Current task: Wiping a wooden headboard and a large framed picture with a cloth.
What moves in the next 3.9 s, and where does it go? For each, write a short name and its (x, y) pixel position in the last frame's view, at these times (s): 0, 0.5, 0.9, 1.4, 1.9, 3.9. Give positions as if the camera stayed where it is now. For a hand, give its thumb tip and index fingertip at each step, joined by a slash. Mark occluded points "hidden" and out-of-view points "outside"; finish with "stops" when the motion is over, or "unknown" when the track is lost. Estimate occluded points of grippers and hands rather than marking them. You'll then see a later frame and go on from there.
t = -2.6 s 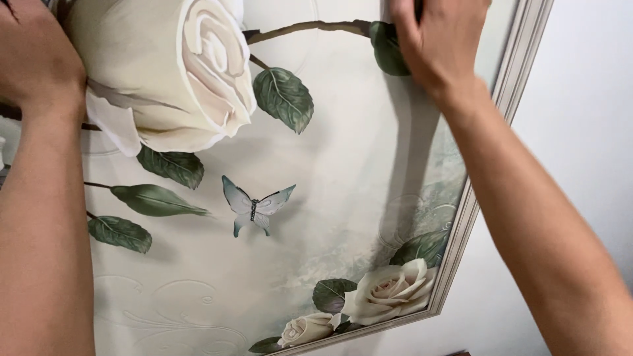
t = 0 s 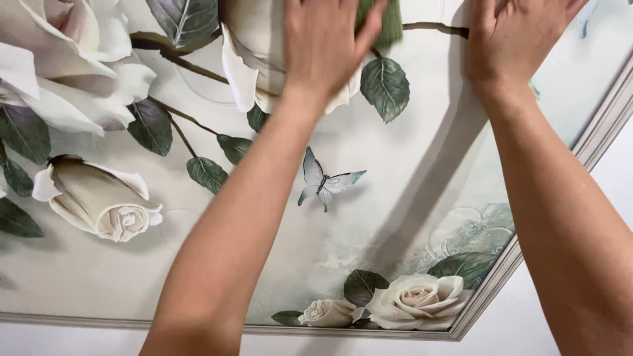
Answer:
green cloth with blue checked trim: (364, 20) (324, 86) (300, 194) (292, 20) outside outside
left hand: (381, 22)/outside (355, 104)/(337, 54) (322, 204)/(311, 172) (329, 42)/outside outside outside

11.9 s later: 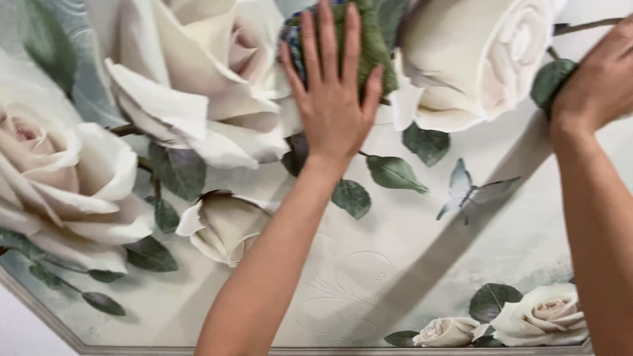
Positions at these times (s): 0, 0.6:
green cloth with blue checked trim: (338, 49) (475, 59)
left hand: (377, 62)/(349, 11) (505, 84)/(506, 28)

